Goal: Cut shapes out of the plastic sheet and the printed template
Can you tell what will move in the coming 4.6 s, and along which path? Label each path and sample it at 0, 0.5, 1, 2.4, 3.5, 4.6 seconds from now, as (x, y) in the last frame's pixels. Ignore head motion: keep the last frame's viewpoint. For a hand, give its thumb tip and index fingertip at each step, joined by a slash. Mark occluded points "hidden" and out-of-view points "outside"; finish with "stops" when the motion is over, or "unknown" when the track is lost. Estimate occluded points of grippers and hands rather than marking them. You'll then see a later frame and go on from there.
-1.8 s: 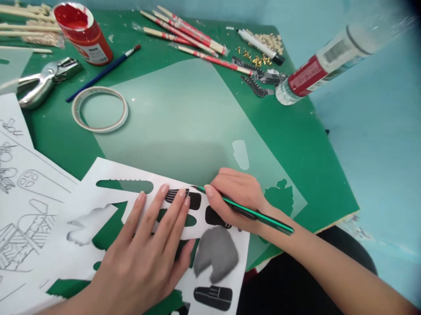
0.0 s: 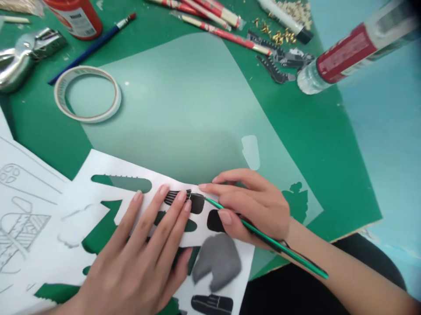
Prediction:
green craft knife: (264, 237) (272, 250) (260, 228) (282, 226) (298, 252) (304, 236)
printed paper template with cut-outs: (146, 252) (184, 276) (186, 254) (172, 239) (167, 231) (173, 225)
left hand: (189, 248)/(191, 205) (192, 253)/(227, 233) (187, 235)/(202, 203) (220, 238)/(224, 203) (221, 240)/(227, 207) (221, 253)/(232, 224)
right hand: (215, 207)/(212, 207) (240, 238)/(225, 227) (236, 237)/(219, 218) (246, 210)/(238, 209) (255, 229)/(242, 228) (254, 213)/(272, 229)

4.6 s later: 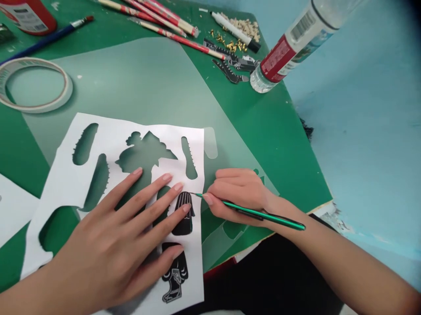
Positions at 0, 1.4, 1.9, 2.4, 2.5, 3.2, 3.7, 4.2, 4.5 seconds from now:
green craft knife: (249, 211) (248, 212) (248, 215) (247, 216) (247, 216) (244, 220) (244, 231) (244, 236) (244, 241)
left hand: (176, 241)/(190, 210) (177, 239)/(188, 200) (176, 235)/(188, 196) (176, 235)/(189, 196) (176, 235)/(189, 196) (174, 234)/(190, 196) stops
right hand: (205, 195)/(225, 210) (204, 194)/(221, 209) (204, 193)/(227, 211) (204, 193)/(224, 211) (204, 193)/(223, 211) (205, 196)/(222, 212) (205, 199)/(224, 222) (205, 203)/(221, 224) (205, 204)/(222, 229)

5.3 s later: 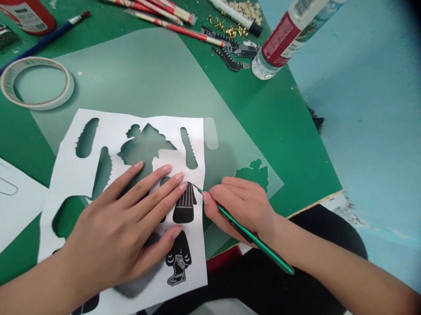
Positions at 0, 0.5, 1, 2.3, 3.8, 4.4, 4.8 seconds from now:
green craft knife: (243, 228) (243, 232) (242, 237) (249, 217) (243, 253) (220, 203) (226, 214)
printed paper template with cut-outs: (128, 207) (127, 207) (128, 207) (134, 217) (174, 163) (161, 157) (158, 157)
left hand: (173, 220)/(188, 186) (176, 222)/(188, 186) (177, 222)/(189, 186) (176, 231)/(196, 201) (149, 158)/(164, 143) (174, 249)/(174, 210) (173, 255)/(172, 216)
right hand: (204, 194)/(220, 216) (204, 195)/(220, 217) (205, 197)/(220, 220) (212, 197)/(207, 200) (213, 255)/(220, 247) (185, 203)/(169, 200) (185, 207)/(176, 200)

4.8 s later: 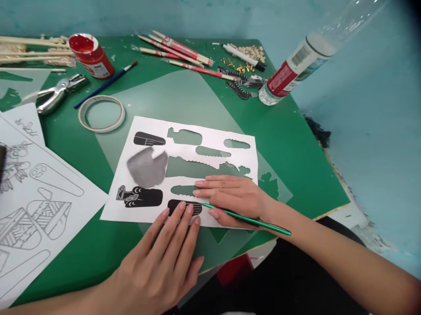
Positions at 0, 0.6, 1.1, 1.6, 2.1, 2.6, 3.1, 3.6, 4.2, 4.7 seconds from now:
green craft knife: (245, 219) (246, 212) (253, 221) (248, 214) (250, 214) (251, 214) (253, 214) (253, 217) (251, 226) (251, 227)
right hand: (211, 212)/(202, 206) (213, 207)/(197, 201) (216, 211)/(227, 221) (210, 208)/(221, 213) (210, 208)/(224, 213) (213, 207)/(229, 215) (213, 208)/(228, 214) (214, 207)/(231, 214) (214, 209)/(229, 219) (215, 209)/(230, 219)

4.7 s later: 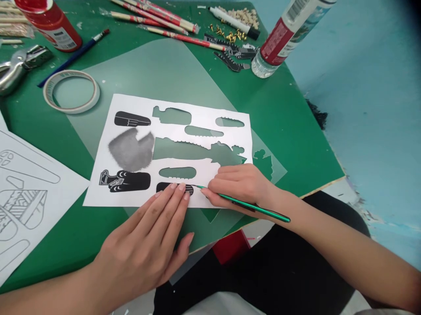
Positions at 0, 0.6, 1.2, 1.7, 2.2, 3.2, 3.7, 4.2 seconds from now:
green craft knife: (242, 203) (242, 209) (242, 219) (241, 219) (238, 225) (231, 234) (230, 237) (228, 241)
right hand: (205, 187)/(221, 198) (206, 190)/(223, 202) (205, 194)/(221, 208) (205, 194)/(221, 209) (205, 197)/(219, 215) (204, 203)/(216, 221) (204, 205)/(216, 223) (201, 207)/(212, 223)

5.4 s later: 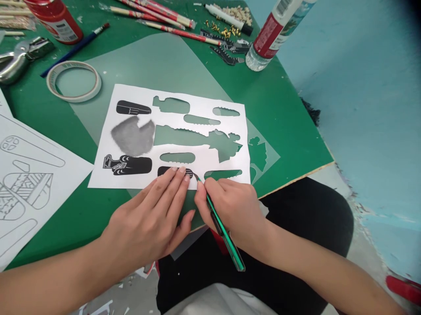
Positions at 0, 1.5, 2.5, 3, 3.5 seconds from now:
green craft knife: (221, 223) (244, 189) (239, 163) (234, 156) (229, 149)
printed paper template with cut-outs: (174, 137) (174, 138) (150, 145) (151, 140) (151, 153)
left hand: (192, 209)/(191, 178) (192, 212)/(193, 182) (185, 207)/(191, 180) (182, 196)/(192, 174) (177, 174)/(169, 163)
right hand: (201, 185)/(209, 201) (214, 165)/(229, 186) (206, 162)/(192, 155) (205, 155)/(192, 153) (204, 140)/(201, 155)

